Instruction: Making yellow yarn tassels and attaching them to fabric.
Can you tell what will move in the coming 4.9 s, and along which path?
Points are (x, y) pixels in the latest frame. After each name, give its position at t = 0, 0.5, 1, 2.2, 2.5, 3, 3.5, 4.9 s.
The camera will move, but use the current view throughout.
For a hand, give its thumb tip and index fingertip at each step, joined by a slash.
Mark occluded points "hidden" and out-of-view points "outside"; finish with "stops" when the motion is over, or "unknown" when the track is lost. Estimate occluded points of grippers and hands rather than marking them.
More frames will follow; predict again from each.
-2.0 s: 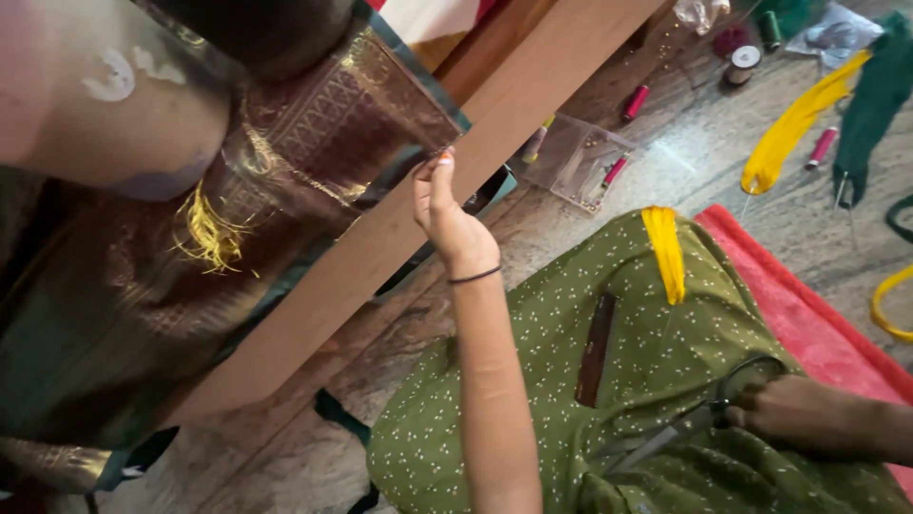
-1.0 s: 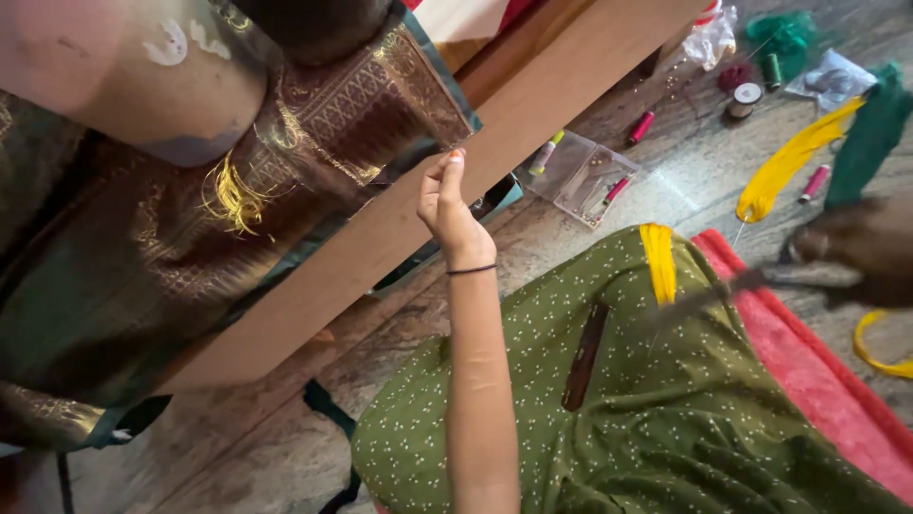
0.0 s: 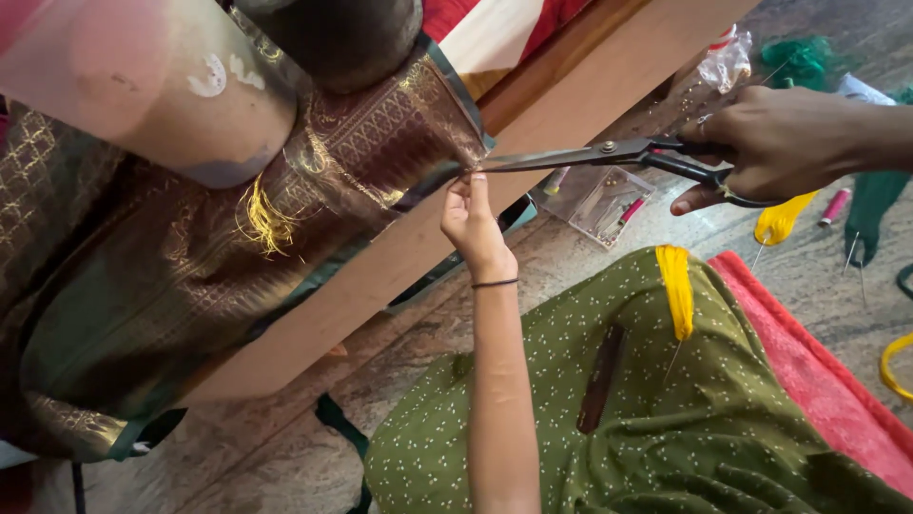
black-handled scissors: (622, 151) (615, 153) (610, 136) (603, 138) (637, 132) (718, 338) (679, 458) hidden
yellow thread bundle with needle: (678, 290) (678, 290) (678, 290) (678, 290) (678, 290) (678, 290) (678, 290) (538, 199)
left hand: (477, 175)/(481, 173) (475, 178)/(478, 177) (472, 175)/(473, 169) (472, 183)/(473, 181) (467, 181)/(464, 174) (437, 190)/(443, 187) (442, 191)/(451, 187) (486, 151)/(494, 151)
right hand: (686, 213)/(721, 173) (680, 207)/(705, 169) (687, 187)/(717, 145) (688, 183)/(695, 130) (722, 187)/(733, 129) (749, 373)/(757, 353) (730, 412)/(718, 400) (519, 157)/(515, 152)

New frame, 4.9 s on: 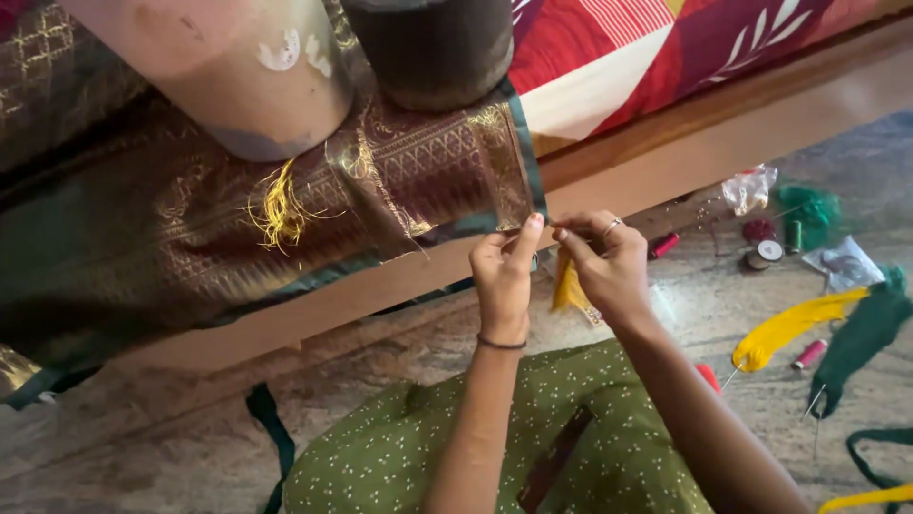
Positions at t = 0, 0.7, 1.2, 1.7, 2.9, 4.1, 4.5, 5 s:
yellow thread bundle with needle: (566, 280) (571, 268) (549, 277) (564, 269) (546, 283) (551, 282) (559, 262) (548, 257)
left hand: (536, 221)/(542, 223) (533, 224)/(531, 228) (527, 224)/(532, 225) (537, 228)/(538, 229) (528, 225)/(531, 224) (514, 199)/(551, 203) (548, 227)/(563, 212) (538, 218)/(560, 209)
right hand: (562, 234)/(559, 228) (563, 232)/(562, 227) (548, 240)/(544, 232) (558, 237)/(556, 231) (543, 243)/(540, 235) (538, 236)/(533, 230) (579, 211)/(579, 208) (561, 169)/(560, 164)

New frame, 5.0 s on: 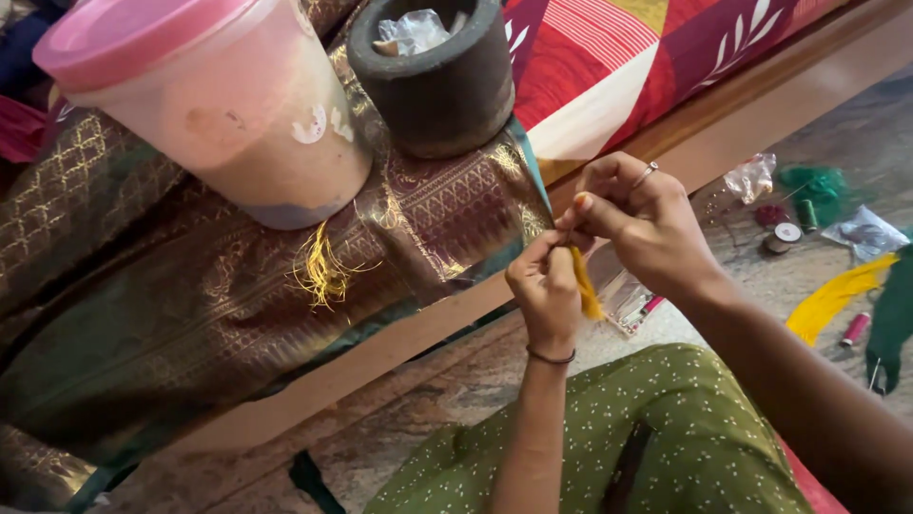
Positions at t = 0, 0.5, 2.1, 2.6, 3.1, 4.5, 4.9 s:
yellow thread bundle with needle: (583, 283) (583, 314) (592, 179) (594, 176) (665, 363) (556, 290) (535, 303)
dark brown comb: (628, 465) (628, 465) (628, 465) (628, 465) (628, 465) (628, 465) (614, 511)
maroon and green saree with gold border: (295, 293) (301, 294) (312, 298) (316, 294) (315, 296) (293, 299) (282, 296)
left hand: (565, 247)/(585, 235) (562, 252)/(579, 241) (561, 271)/(600, 262) (568, 263)/(599, 257) (563, 279)/(548, 282) (549, 275)/(565, 268) (534, 277)/(551, 272)

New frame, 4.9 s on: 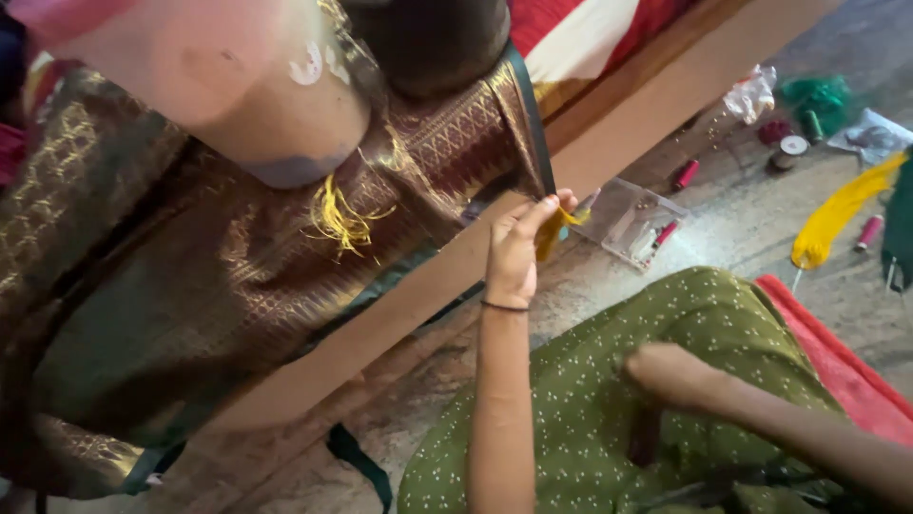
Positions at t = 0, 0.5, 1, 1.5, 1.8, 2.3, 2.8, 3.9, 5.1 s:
yellow thread bundle with needle: (552, 230) (577, 242) (574, 241) (573, 235) (576, 245) (580, 233) (585, 259) (572, 232) (565, 215)
dark brown comb: (645, 425) (673, 356) (612, 234) (640, 212) (631, 212) (669, 219) (679, 255) (683, 423) (683, 423)
left hand: (549, 203)/(565, 197) (553, 205)/(571, 200) (554, 201)/(570, 196) (557, 198)/(575, 198) (557, 199)/(576, 198) (569, 204)/(581, 207) (561, 203)/(579, 200) (557, 207)/(569, 198) (558, 201)/(567, 198)
right hand: (643, 374)/(632, 368) (705, 376)/(684, 362) (667, 231)/(616, 219) (673, 198)/(630, 194) (666, 192)/(632, 188) (656, 202)/(630, 199) (649, 243)/(623, 237) (570, 217)/(552, 217) (400, 223)/(396, 215)

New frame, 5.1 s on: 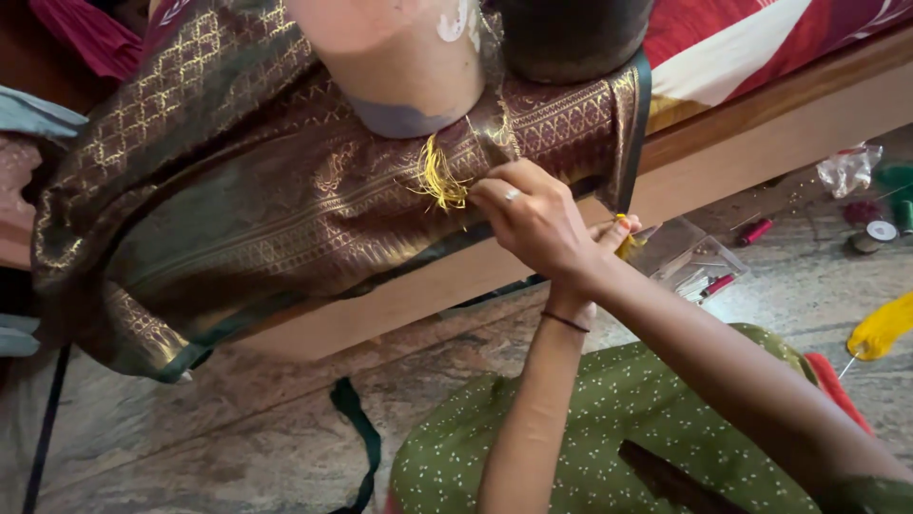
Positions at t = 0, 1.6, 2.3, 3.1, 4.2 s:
yellow thread bundle with needle: (626, 240) (637, 249) (654, 248) (657, 254) (651, 261)
maroon and green saree with gold border: (371, 200) (411, 192) (429, 191) (422, 197) (413, 198)
thin gold thread strand: (462, 191) hidden hidden hidden (668, 225)
left hand: (623, 224)/(633, 224) (632, 221)/(636, 219) (650, 223)/(646, 222) (657, 222)/(656, 222) (648, 233)/(663, 234)
right hand: (477, 201)/(476, 193) outside outside outside (679, 229)/(679, 222)

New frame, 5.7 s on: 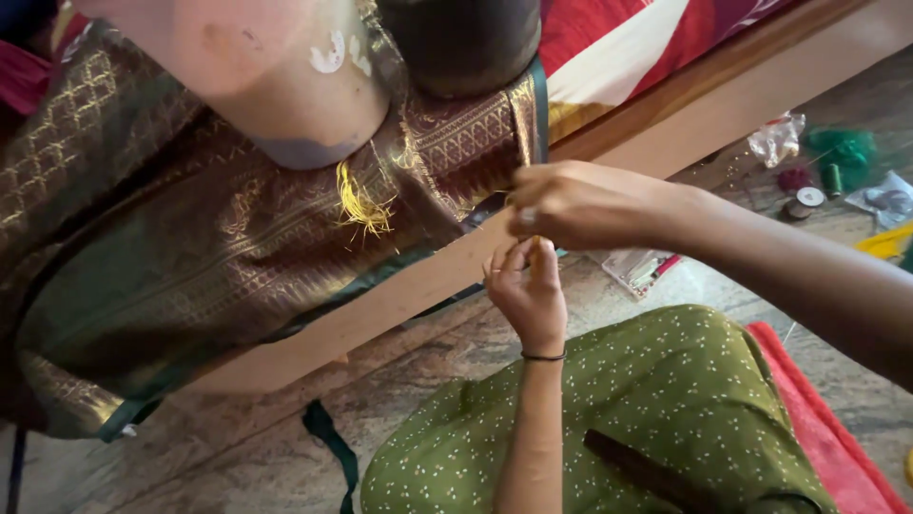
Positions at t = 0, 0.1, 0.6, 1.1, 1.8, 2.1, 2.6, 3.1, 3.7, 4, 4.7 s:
yellow thread bundle with needle: hidden (535, 260) (551, 275) (527, 268) (553, 275) (537, 254) (562, 259) (563, 260) (561, 260) (564, 254) (583, 272)
thin gold thread strand: hidden hidden (538, 239) (518, 233) (549, 240) (547, 232) (529, 282) (551, 240) (550, 243) (540, 225) (574, 234)
left hand: (547, 243)/(545, 238) (540, 241)/(535, 241) (538, 247)/(544, 244) (536, 245)/(531, 244) (542, 252)/(541, 252) (555, 237)/(545, 239) (555, 234)/(552, 246) (563, 239)/(556, 243) (559, 241)/(549, 244) (579, 255)/(555, 251) (561, 235)/(564, 224)
right hand: (526, 228)/(522, 228) (505, 218)/(514, 215) (555, 246)/(541, 230) (488, 229)/(505, 211) (579, 251)/(564, 241) (578, 247)/(555, 239) (585, 197)/(579, 200) (573, 217)/(574, 228) (576, 227)/(564, 230) (572, 224)/(569, 232) (583, 246)/(581, 239)

